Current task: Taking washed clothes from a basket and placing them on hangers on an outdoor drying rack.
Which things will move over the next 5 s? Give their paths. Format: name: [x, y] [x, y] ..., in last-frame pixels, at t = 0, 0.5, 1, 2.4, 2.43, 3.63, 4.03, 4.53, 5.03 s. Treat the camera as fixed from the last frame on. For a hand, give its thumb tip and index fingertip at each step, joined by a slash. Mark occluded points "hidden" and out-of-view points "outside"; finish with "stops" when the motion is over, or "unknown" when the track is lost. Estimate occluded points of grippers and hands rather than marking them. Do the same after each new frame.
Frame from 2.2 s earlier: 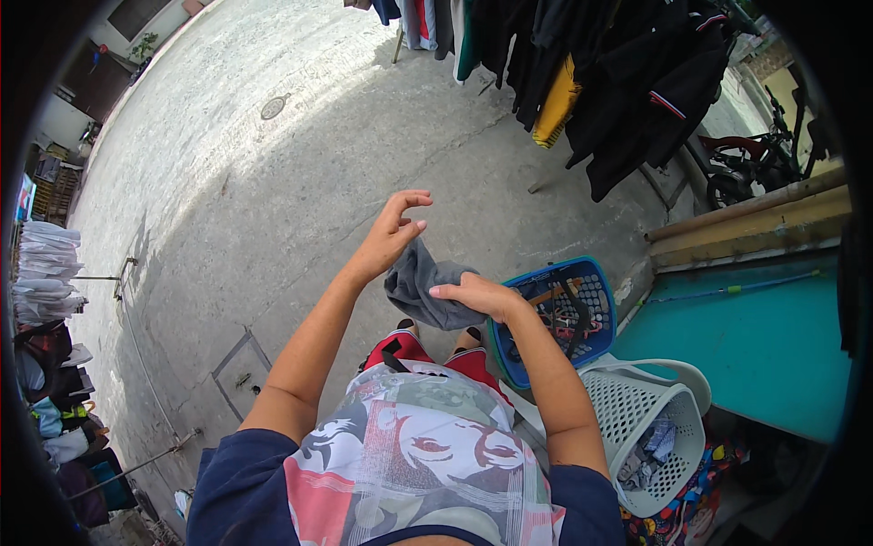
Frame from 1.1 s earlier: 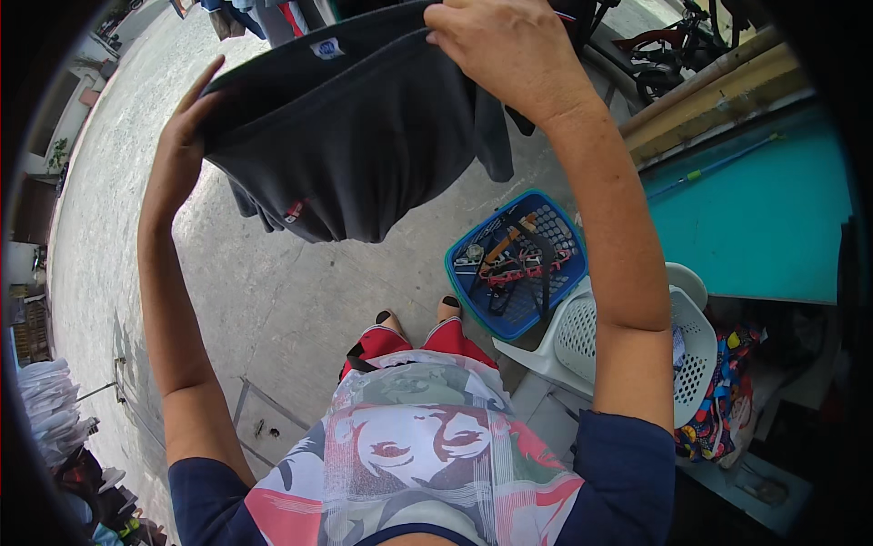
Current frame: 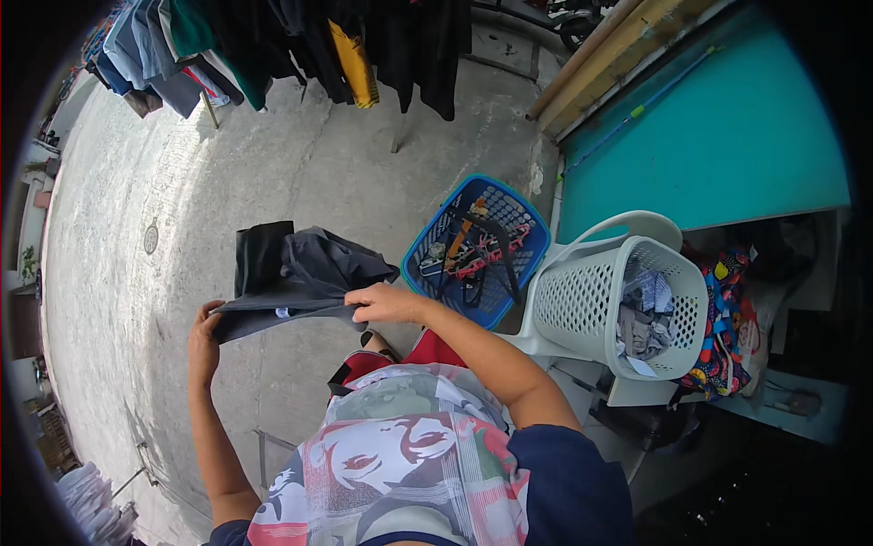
dark gray T-shirt: [303, 276] [342, 315] [315, 268] [320, 261] [314, 258] [257, 316] [245, 314] [211, 309] [150, 367]
black hanger with metal hook: [496, 243] [500, 234] [492, 229] [495, 256] [497, 249] [318, 225] [259, 261] [152, 253] [100, 264]
left hand: [220, 324]/[229, 314] [284, 339]/[287, 328] [255, 338]/[257, 311] [260, 312]/[267, 282] [259, 308]/[265, 278] [221, 284]/[208, 242] [193, 295]/[177, 274] [141, 333]/[125, 324] [106, 377]/[87, 369]
right hand: [359, 318]/[353, 312] [496, 259]/[514, 248] [493, 257]/[500, 256] [501, 289]/[497, 303] [504, 287]/[501, 300] [395, 218]/[400, 209] [296, 272]/[303, 238] [326, 275]/[333, 265] [254, 328]/[237, 298]

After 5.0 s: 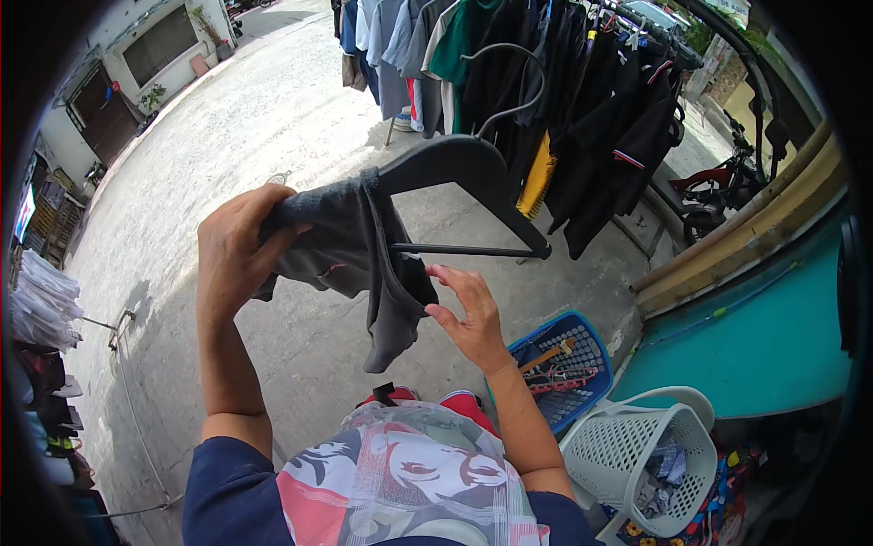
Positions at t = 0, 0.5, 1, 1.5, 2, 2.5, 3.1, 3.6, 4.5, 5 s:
dark gray T-shirt: [357, 259] [365, 290] [415, 297] [433, 288] [425, 276] [421, 228] [449, 131] [459, 116] [405, 98] [422, 94]
black hanger with metal hook: [457, 164] [398, 194] [426, 196] [411, 179] [347, 200] [390, 200] [439, 141] [412, 68] [370, 50] [371, 45]
yellow jersey on purple hanger: [540, 171] [540, 171] [540, 171] [540, 171] [540, 171] [540, 171] [540, 171] [606, 85] [607, 84] [589, 62]
left hand: [295, 225]/[286, 199] [270, 257]/[264, 236] [293, 256]/[290, 236] [297, 240]/[300, 231] [341, 212]/[325, 189] [387, 169]/[389, 170] [448, 142]/[427, 138] [409, 70]/[412, 72] [370, 51]/[370, 53] [371, 46]/[372, 50]
right hand: [437, 307]/[443, 278] [498, 302]/[503, 296] [544, 262]/[547, 258] [531, 257]/[545, 243] [464, 252]/[479, 238] [462, 249]/[467, 232] [469, 185]/[476, 182] [594, 32]/[601, 30] [627, 44]/[636, 38] [622, 43]/[631, 36]

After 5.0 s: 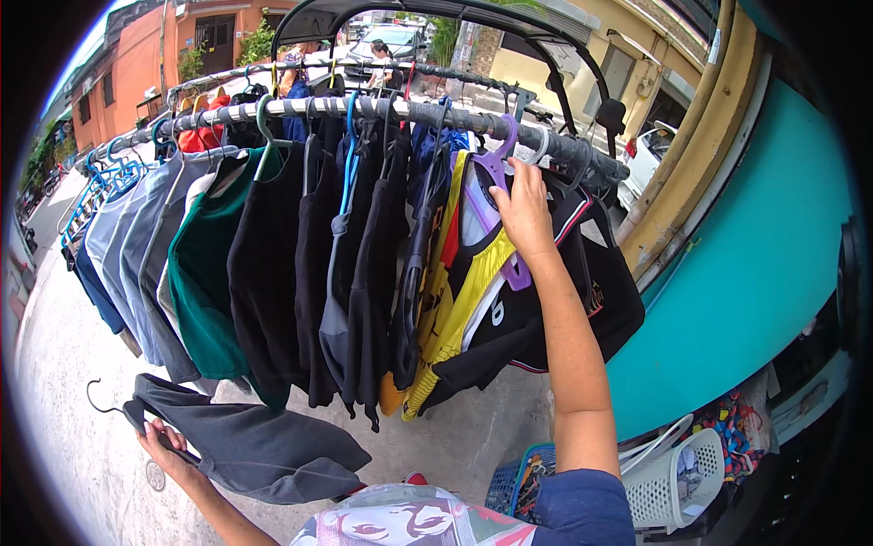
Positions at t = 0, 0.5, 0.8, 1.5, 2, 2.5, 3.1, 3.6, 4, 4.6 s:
dark gray T-shirt: [259, 448] [262, 451] [259, 455] [242, 465] [244, 466] [243, 460] stops
yellow jersey on purple hanger: [471, 273] [485, 232] stops
gray-trimmed dark tank top on hanger: [416, 259] [422, 260] [447, 277] [435, 240] stops
black shirt on gray hanger: [375, 273] [375, 273] [375, 273] [402, 284] [429, 262] [422, 231] stops
slate gray shirt on blue hanger: [337, 287] [337, 287] [337, 287] [337, 287] [337, 287] [377, 285] [371, 280] [379, 300] [379, 288] [303, 221]
black graphic T-shirt on hanger: [311, 273] [311, 273] [311, 273] [311, 273] [311, 273] [311, 273] [311, 273] [311, 273] [311, 273] [341, 293]
left hand: [143, 421]/[148, 422] [155, 421]/[155, 414] [154, 420]/[152, 413] [154, 434]/[149, 423] [157, 427]/[150, 416] [158, 427]/[153, 418] [159, 435]/[156, 426] stops
right hand: [497, 187]/[508, 163] [432, 182]/[449, 152] [464, 185]/[477, 156] [386, 188]/[396, 156] [436, 179]/[442, 147] [365, 178]/[377, 142] [374, 186]/[363, 166] [410, 213]/[401, 186] [405, 188]/[394, 168] [303, 211]/[324, 169]

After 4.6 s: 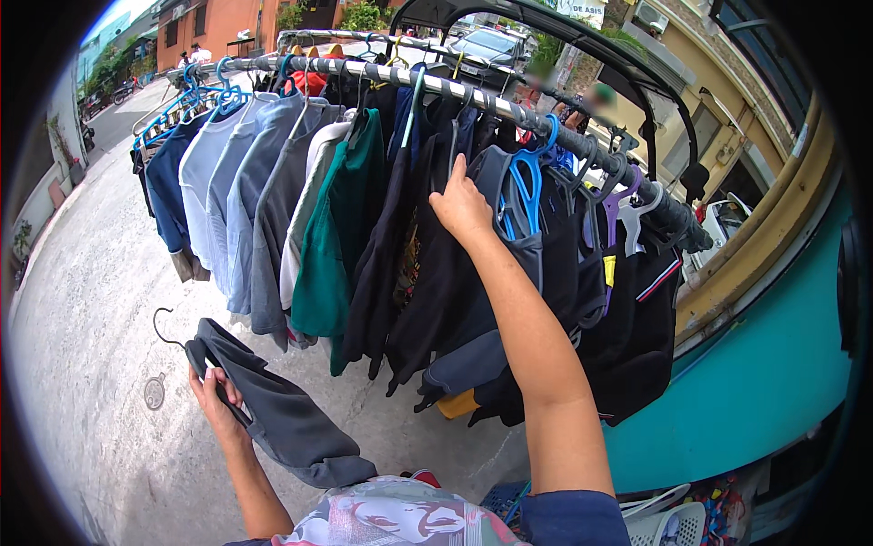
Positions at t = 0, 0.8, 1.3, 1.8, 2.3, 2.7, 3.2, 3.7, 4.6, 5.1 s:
dark gray T-shirt: [284, 416] [275, 422] [282, 413] [293, 409] [267, 427] [263, 466] [310, 407] [364, 332] [337, 270] [299, 246]
black hanger with metal hook: [198, 355] [195, 357] [203, 349] [207, 353] [182, 359] [255, 413] [285, 341] [381, 121] [384, 172] hidden
black graphic T-shirt on hanger: [436, 280] [454, 278] [464, 271] [465, 284] [441, 288] [441, 288] [441, 288] [441, 288] [441, 288] hidden
black shirt on mint hanger: [382, 253] [382, 253] [382, 253] [382, 253] [395, 254] [408, 244] [431, 269] [429, 255] [429, 255] hidden
left hand: [207, 368]/[201, 355] [206, 367]/[194, 354] [212, 361]/[204, 349] [215, 363]/[205, 349] [183, 384]/[175, 358] [248, 439]/[246, 406] [274, 367]/[287, 347] [395, 124]/[389, 129] [386, 186]/[371, 150] [375, 246]/[355, 198]
right hand: [436, 192]/[463, 160] [469, 193]/[490, 153] [493, 195]/[516, 150] [480, 185]/[507, 145] [399, 159]/[413, 140] [423, 144]/[436, 126] [449, 171]/[469, 143] [494, 270]/[500, 231] [508, 465]/[506, 455] outside

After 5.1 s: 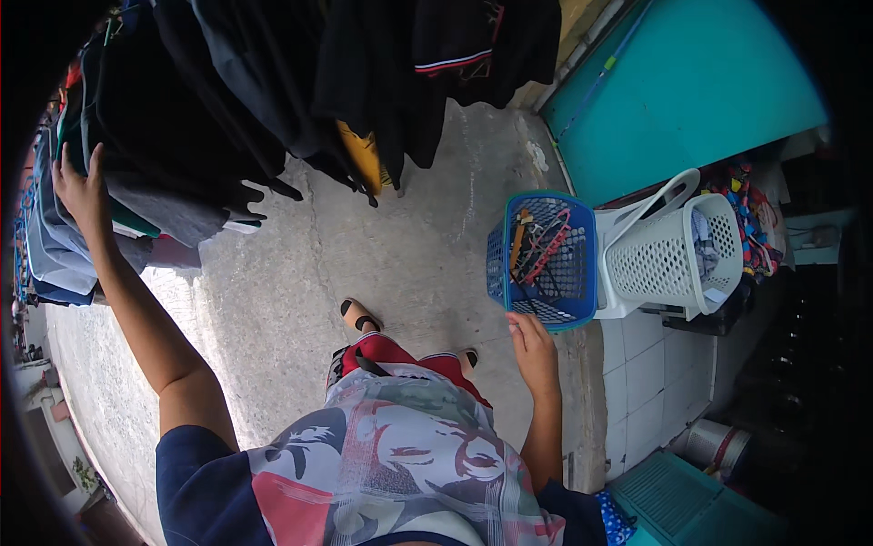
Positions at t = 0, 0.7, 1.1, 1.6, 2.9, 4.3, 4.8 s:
light gray Toyota work shirt: hidden [695, 245] [695, 245] [649, 257] [753, 245] [768, 187] [694, 149]
left hand: [99, 141]/[69, 139] [490, 265]/[500, 254] [603, 264]/[608, 259] [683, 289]/[697, 274] [697, 245]/[705, 212] [773, 228]/[756, 196] [818, 260]/[792, 195]
right hand: [517, 327]/[515, 315] [631, 340]/[628, 331] [711, 323]/[709, 314] [649, 266]/[647, 265] [776, 239]/[776, 232] unknown

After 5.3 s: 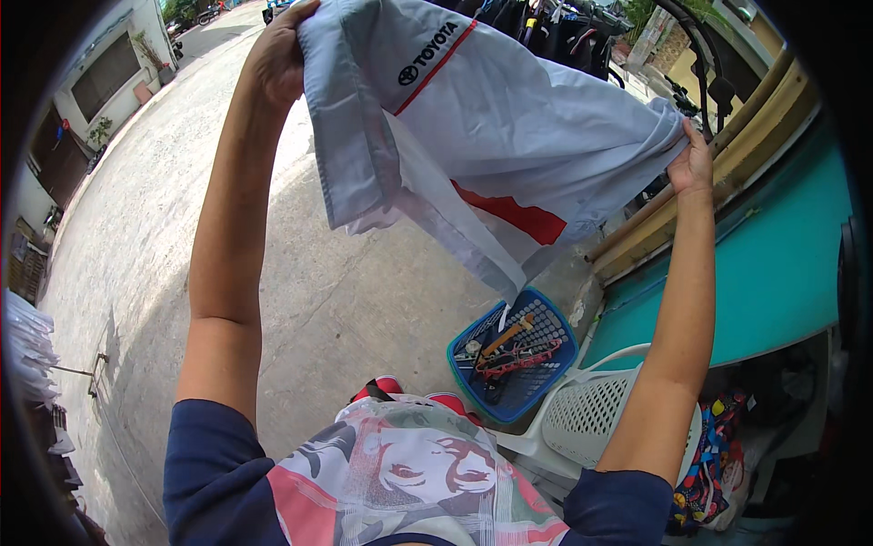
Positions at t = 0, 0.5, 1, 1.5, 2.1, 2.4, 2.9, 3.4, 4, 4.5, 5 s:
light gray Toyota work shirt: [484, 143] [374, 183] [441, 229] [425, 249] [456, 220] [362, 165] [368, 145] [353, 254] [422, 240] [451, 327] [504, 352]
left hand: [308, 7]/[340, 2] [400, 6]/[407, 7] [548, 104]/[541, 109] [585, 270]/[573, 272] [382, 107]/[397, 111] [191, 137]/[200, 134] [316, 65]/[326, 65] [356, 137]/[350, 133] [425, 258]/[435, 242] [481, 385]/[492, 368] [464, 454]/[481, 438]
right hand: [685, 117]/[675, 109] [486, 87]/[454, 94] [397, 179]/[380, 186] [430, 160]/[411, 157] [425, 158]/[405, 159] [540, 114]/[536, 110] [498, 129]/[496, 113] [372, 280]/[359, 256] [417, 247]/[417, 236] [421, 323]/[421, 309] [484, 214]/[454, 209]

